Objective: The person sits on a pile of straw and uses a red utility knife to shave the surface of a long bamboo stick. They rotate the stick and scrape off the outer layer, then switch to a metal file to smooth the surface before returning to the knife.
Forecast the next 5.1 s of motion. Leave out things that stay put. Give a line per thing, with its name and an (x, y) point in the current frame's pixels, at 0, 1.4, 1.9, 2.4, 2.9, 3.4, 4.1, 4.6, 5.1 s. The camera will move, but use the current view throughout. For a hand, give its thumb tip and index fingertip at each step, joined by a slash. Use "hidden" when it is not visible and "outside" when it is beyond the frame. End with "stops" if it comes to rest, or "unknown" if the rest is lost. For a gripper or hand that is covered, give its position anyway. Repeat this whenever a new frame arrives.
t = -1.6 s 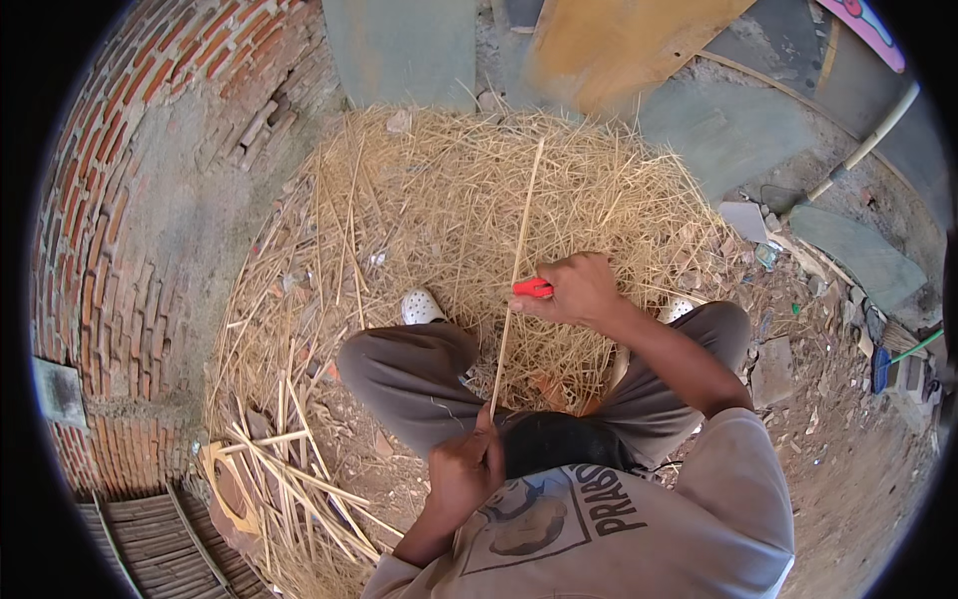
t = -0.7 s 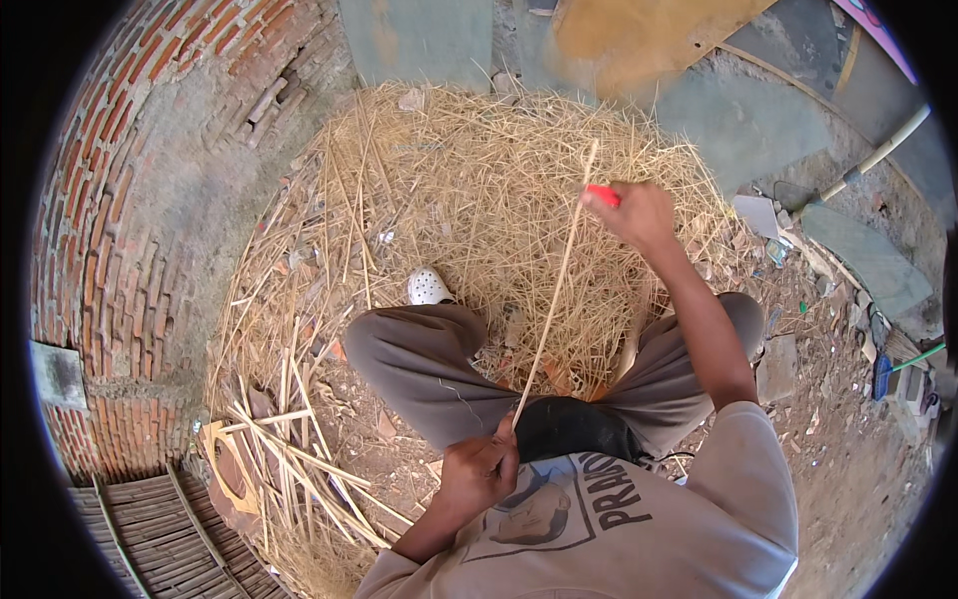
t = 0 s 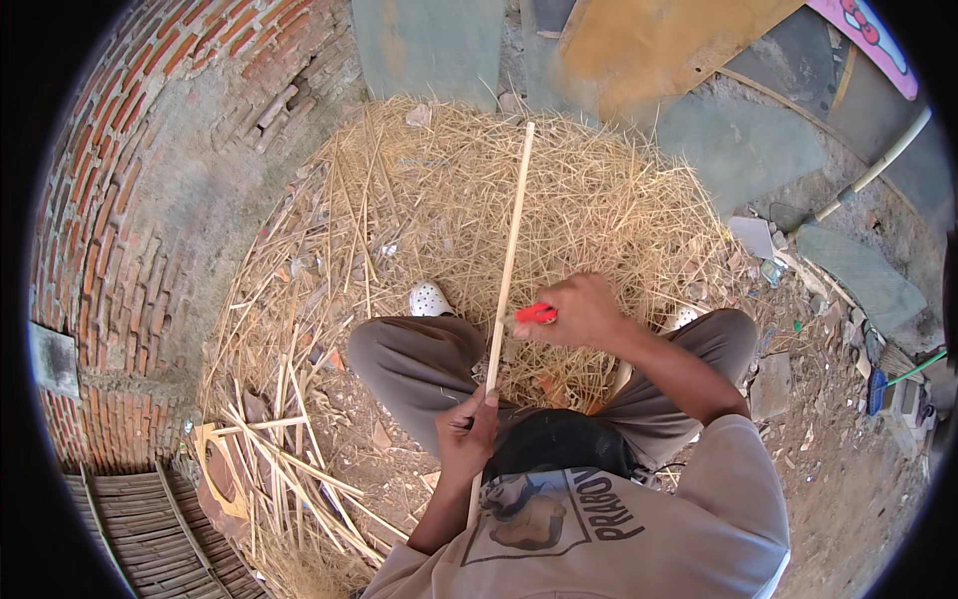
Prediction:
long bamboo strip: (500, 311) (545, 293) (540, 298) (559, 323) (513, 328) (514, 254) (430, 202) (558, 256) (517, 260)
red utility knife: (539, 313) (582, 248) (573, 271) (618, 206) (649, 190) (641, 212) (560, 283) (592, 242) (539, 296)
left hand: (492, 396)/(499, 380) (506, 425)/(499, 440) (500, 432)/(496, 446) (502, 454)/(496, 462) (480, 448)/(485, 449) (428, 332)/(471, 312) (455, 219)/(472, 237) (542, 331)/(555, 343) (503, 335)/(515, 319)
right hand: (515, 333)/(554, 313) (555, 261)/(592, 263) (549, 277)/(588, 275) (592, 204)/(623, 228) (638, 171)/(639, 208) (634, 177)/(621, 196) (529, 302)/(528, 305) (557, 240)/(556, 251) (516, 314)/(555, 296)

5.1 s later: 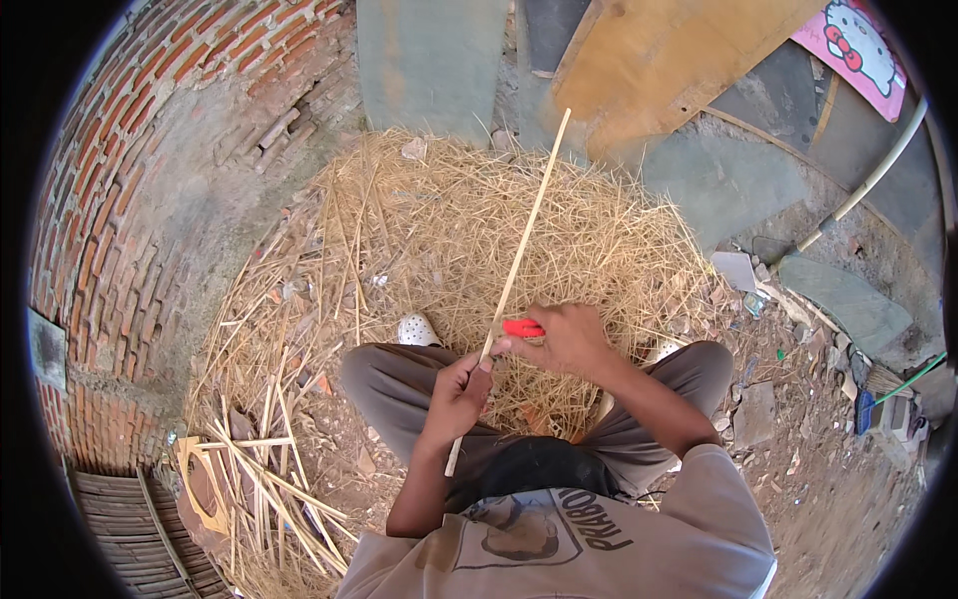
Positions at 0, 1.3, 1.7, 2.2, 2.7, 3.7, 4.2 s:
long bamboo strip: (506, 294) (513, 338) (507, 310) (515, 316) (524, 323) (507, 310) (514, 315)
red utility knife: (525, 328) (633, 220) (530, 335) (548, 300) (557, 287) (519, 361) (529, 338)
left hand: (491, 364)/(503, 349) (481, 439)/(493, 422) (499, 379)/(516, 368) (503, 395)/(519, 385) (508, 415)/(520, 401) (489, 407)/(494, 397) (497, 405)/(501, 403)
right hand: (503, 344)/(541, 329) (609, 205)/(629, 242) (507, 355)/(547, 337) (521, 318)/(559, 311) (530, 300)/(569, 295) (500, 383)/(537, 357) (505, 362)/(547, 344)

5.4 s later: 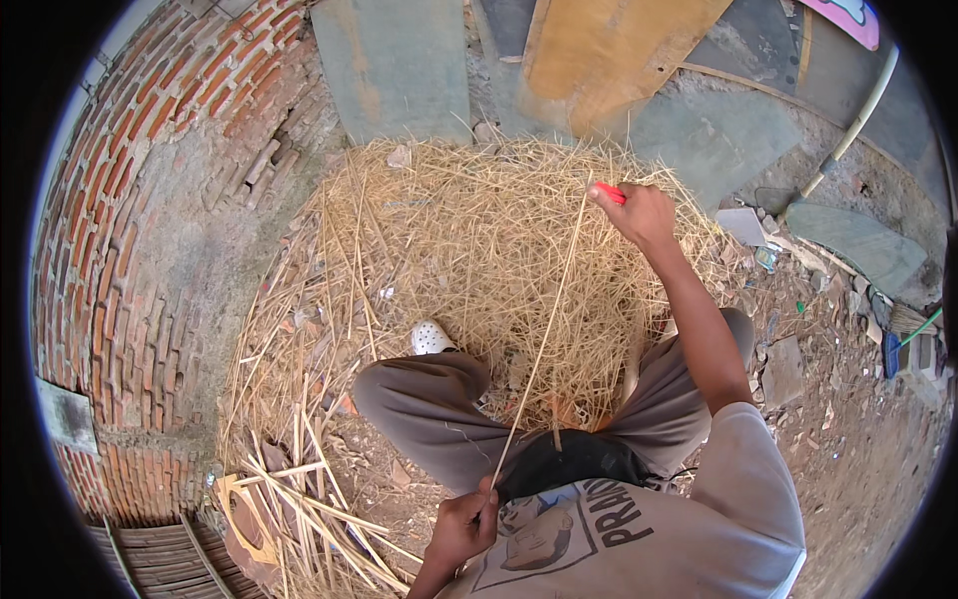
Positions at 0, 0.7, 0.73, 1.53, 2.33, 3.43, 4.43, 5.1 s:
long bamboo strip: (536, 362) (486, 312) (489, 309) (515, 326) (556, 377) (510, 337) (507, 332) (511, 340)
red utility knife: (612, 195) (525, 355) (526, 351) (539, 319) hidden (537, 318) (536, 316) (550, 283)
left hand: (492, 495)/(496, 492) (481, 387)/(508, 381) (483, 386)/(511, 381) (504, 414)/(528, 411) (488, 498)/(509, 501) (511, 432)/(525, 418) (508, 440)/(517, 424) (505, 451)/(516, 432)
right hand: (589, 193)/(623, 209) (509, 374)/(539, 347) (509, 371)/(540, 344) (518, 339)/(560, 314) (637, 164)/(652, 204) (516, 336)/(555, 319) (514, 344)/(556, 317) (526, 305)/(567, 288)

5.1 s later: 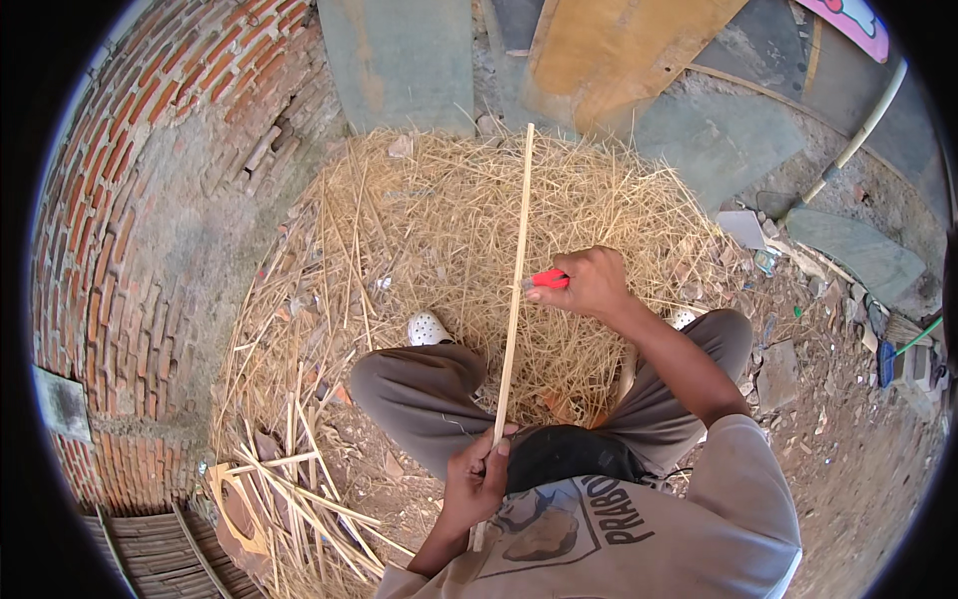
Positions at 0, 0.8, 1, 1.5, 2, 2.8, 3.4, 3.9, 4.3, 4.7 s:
long bamboo strip: (512, 334) (509, 338) (506, 327) (555, 352) (500, 321) (506, 332) (530, 354) (562, 377) (538, 356) (528, 361)
red utility knife: (552, 279) (542, 295) (530, 330) (606, 215) (529, 327) (544, 296) (591, 224) (590, 229) (590, 234) (554, 276)
left hand: (504, 446)/(514, 427) (499, 443)/(503, 420) (498, 442)/(503, 418) (509, 481)/(517, 459) (487, 404)/(514, 399) (490, 426)/(512, 422) (489, 476)/(512, 476) (486, 514)/(505, 510) (496, 470)/(510, 462) (528, 390)/(537, 372)
right hand: (527, 299)/(569, 283) (515, 324)/(555, 309) (510, 340)/(550, 319) (572, 220)/(599, 243) (509, 344)/(548, 324) (520, 318)/(560, 296) (567, 223)/(601, 235) (636, 163)/(647, 205) (557, 240)/(572, 264) (523, 287)/(533, 307)

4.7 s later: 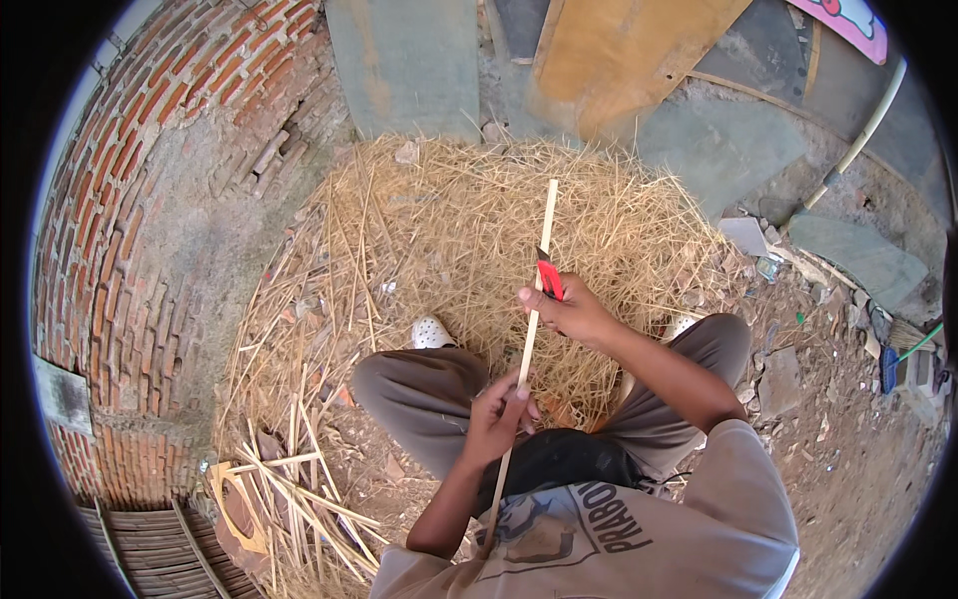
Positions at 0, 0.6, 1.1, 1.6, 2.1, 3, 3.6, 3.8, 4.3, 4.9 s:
long bamboo strip: (525, 362) (521, 346) (539, 386) (514, 370) (551, 394) (533, 373) (542, 384) (520, 374) (584, 310) (516, 226)
red utility knife: (551, 280) (563, 272) (593, 230) (550, 310) (594, 238) (565, 277) (586, 259) (593, 253) (640, 201) (533, 330)
left hand: (525, 392)/(535, 374) (527, 359)/(530, 333) (543, 397)/(547, 374) (519, 388)/(521, 364) (543, 414)/(545, 391) (532, 410)/(531, 394) (537, 418)/(541, 403) (525, 391)/(531, 367) (519, 461)/(532, 450) (514, 371)/(519, 348)
right hand: (520, 290)/(531, 310) (537, 289)/(577, 281) (571, 231)/(608, 244) (529, 328)/(570, 307) (560, 255)/(597, 256) (540, 295)/(584, 278) (617, 177)/(639, 219) (567, 244)/(581, 269) (623, 175)/(619, 198) (514, 350)/(555, 325)

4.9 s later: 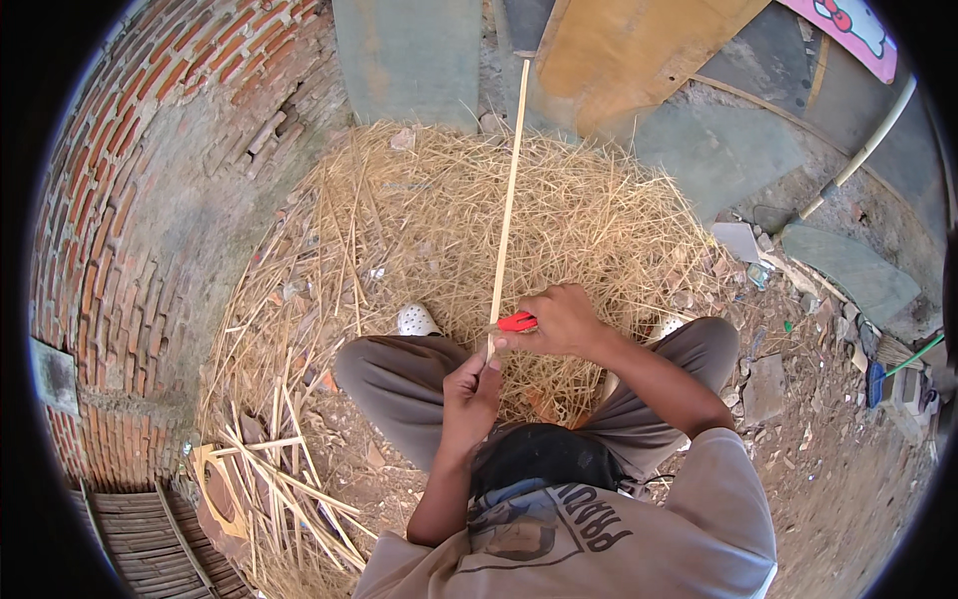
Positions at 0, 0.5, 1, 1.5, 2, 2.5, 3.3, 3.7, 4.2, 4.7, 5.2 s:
long bamboo strip: (507, 217) (529, 259) (520, 264) (528, 291) (529, 302) (513, 236) (528, 283) (543, 271) (550, 315) (476, 338) (619, 168)
red utility knife: (519, 322) (547, 270) (530, 303) (561, 234) (595, 174) (537, 257) (564, 244) (584, 234) (630, 184) (638, 200) (626, 196)
left hand: (498, 362)/(505, 339) (503, 393)/(509, 374) (495, 402)/(498, 393) (484, 452)/(486, 454) (464, 486)/(470, 477) (490, 388)/(505, 368) (482, 410)/(505, 400) (474, 445)/(496, 436) (470, 486)/(485, 485) (427, 465)/(441, 458) (512, 325)/(513, 297)
right hand: (500, 341)/(542, 319) (523, 287)/(562, 286) (511, 298)/(548, 290) (529, 248)/(565, 259) (568, 169)/(600, 204) (511, 268)/(559, 258) (538, 258)/(581, 253) (557, 244)/(601, 238) (605, 182)/(639, 197) (621, 183)/(636, 219) (597, 194)/(589, 215)

